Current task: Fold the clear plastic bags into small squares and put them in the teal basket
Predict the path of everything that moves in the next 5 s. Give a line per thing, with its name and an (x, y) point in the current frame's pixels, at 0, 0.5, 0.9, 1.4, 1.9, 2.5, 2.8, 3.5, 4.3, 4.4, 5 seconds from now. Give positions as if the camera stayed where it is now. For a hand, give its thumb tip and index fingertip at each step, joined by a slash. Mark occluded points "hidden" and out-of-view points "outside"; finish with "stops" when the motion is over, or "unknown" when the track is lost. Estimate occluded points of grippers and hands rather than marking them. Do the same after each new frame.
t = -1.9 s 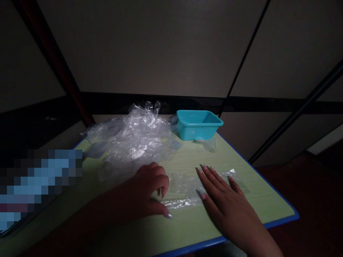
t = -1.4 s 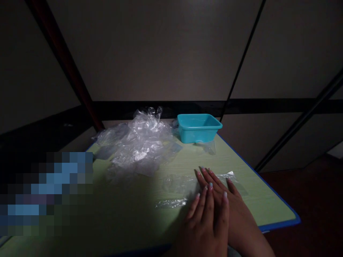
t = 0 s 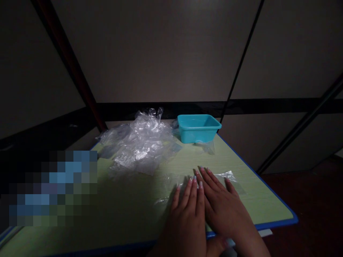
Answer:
clear plastic bag: (196, 188) (198, 188) (194, 189) (193, 188) (198, 188) (205, 188) (203, 189) (191, 188) stops
left hand: (223, 236)/(204, 187) (218, 209)/(202, 177) (195, 204)/(184, 176) (167, 193)/(167, 174) (215, 215)/(206, 181) (204, 207)/(199, 178) (175, 174)/(173, 164) (174, 178)/(169, 175) (172, 178)/(172, 173) (173, 179)/(174, 170) (170, 179)/(169, 177)
right hand: (201, 193)/(195, 173) (201, 195)/(193, 174) (200, 191)/(195, 172) (201, 191)/(195, 171) (201, 193)/(194, 174) (224, 187)/(220, 169) (218, 190)/(215, 169) (192, 203)/(188, 178) stops

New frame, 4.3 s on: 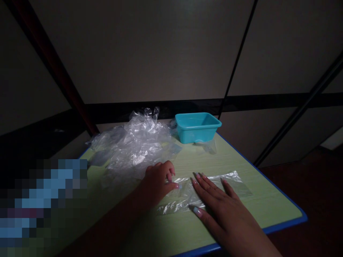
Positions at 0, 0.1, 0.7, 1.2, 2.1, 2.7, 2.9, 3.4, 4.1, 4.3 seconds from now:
left hand: (174, 183)/(174, 177) (175, 184)/(176, 174) (172, 184)/(171, 182) (170, 186)/(173, 189) (164, 188)/(169, 191) (165, 190)/(170, 192) (163, 190)/(169, 192) (172, 186)/(180, 181) (163, 180)/(175, 169) (192, 208)/(191, 174)
right hand: (198, 209)/(192, 181) (197, 209)/(192, 181) (197, 210)/(192, 181) (197, 210)/(192, 182) (199, 208)/(192, 181) (190, 205)/(184, 179) (187, 207)/(182, 180) (184, 211)/(178, 186) (183, 210)/(183, 179) (190, 212)/(186, 177)

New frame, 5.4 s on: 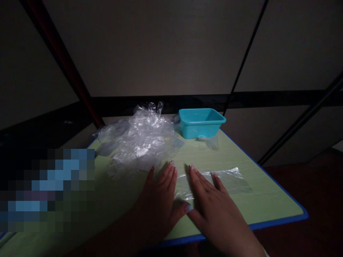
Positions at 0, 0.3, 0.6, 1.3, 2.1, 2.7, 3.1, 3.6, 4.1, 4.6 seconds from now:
left hand: (189, 204)/(180, 173) (176, 201)/(172, 173) (172, 200)/(164, 172) (207, 202)/(193, 170) (183, 204)/(173, 174) (184, 204)/(170, 173) unknown
right hand: (189, 203)/(189, 168) (186, 202)/(189, 168) (187, 201)/(189, 167) (196, 202)/(186, 172) (186, 203)/(185, 171) (186, 202)/(186, 171) (187, 201)/(188, 169) (193, 196)/(190, 170) (185, 200)/(182, 174) (185, 200)/(182, 174)

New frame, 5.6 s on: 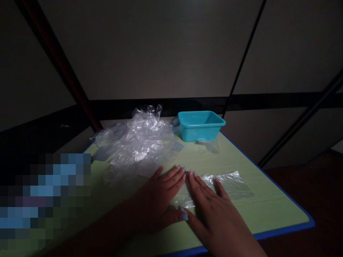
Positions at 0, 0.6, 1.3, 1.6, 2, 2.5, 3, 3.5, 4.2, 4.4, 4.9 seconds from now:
left hand: (187, 217)/(191, 178) (188, 218)/(192, 180) (192, 243)/(203, 194) (190, 249)/(204, 195) unknown
right hand: (186, 211)/(187, 175) (210, 197)/(206, 174) (229, 185)/(246, 194) (234, 188)/(246, 196) (234, 186)/(246, 194) (236, 186)/(240, 179) (242, 181)/(242, 179) (224, 195)/(222, 170) (217, 193)/(216, 173) (217, 193)/(217, 172) (218, 191)/(220, 169)

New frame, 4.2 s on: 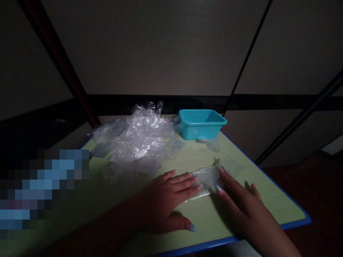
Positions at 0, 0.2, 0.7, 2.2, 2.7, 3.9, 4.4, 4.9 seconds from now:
clear plastic bag: (202, 182) (202, 182) (202, 182) (177, 186) (174, 187) (175, 183) (175, 187) (173, 190)
left hand: (194, 233)/(204, 188) (194, 235)/(203, 188) (195, 241)/(204, 191) (193, 238)/(207, 192) (193, 236)/(203, 192) (189, 222)/(202, 188) (167, 161)/(163, 179) (165, 181)/(165, 172)
right hand: (219, 190)/(217, 171) (219, 190)/(218, 170) (220, 189)/(221, 167) (203, 197)/(192, 171) (207, 200)/(187, 171) (208, 199)/(189, 169) (211, 201)/(189, 169) (208, 198)/(186, 172)

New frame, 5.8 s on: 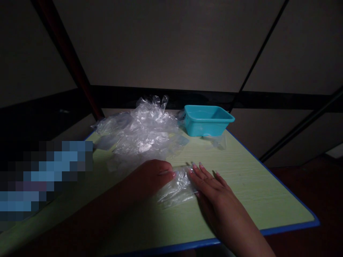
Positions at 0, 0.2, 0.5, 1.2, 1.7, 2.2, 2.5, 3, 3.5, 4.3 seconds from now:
clear plastic bag: (177, 186) (177, 186) (176, 188) (179, 184) (181, 183) (182, 182) (183, 181) (182, 182) (182, 182) (179, 184)
left hand: (175, 173)/(170, 182) (172, 170)/(164, 180) (168, 172)/(167, 177) (182, 198)/(175, 166) (185, 204)/(182, 166) (180, 200)/(182, 166) (179, 199)/(182, 163) (183, 206)/(186, 167) (179, 188)/(186, 164) (171, 166)/(171, 162)
right hand: (206, 192)/(188, 172) (207, 193)/(185, 175) (206, 192)/(184, 177) (195, 190)/(188, 185) (195, 190)/(187, 183) (199, 189)/(190, 179) (201, 191)/(191, 178) (198, 194)/(190, 190) (199, 192)/(188, 170) (204, 193)/(194, 170)

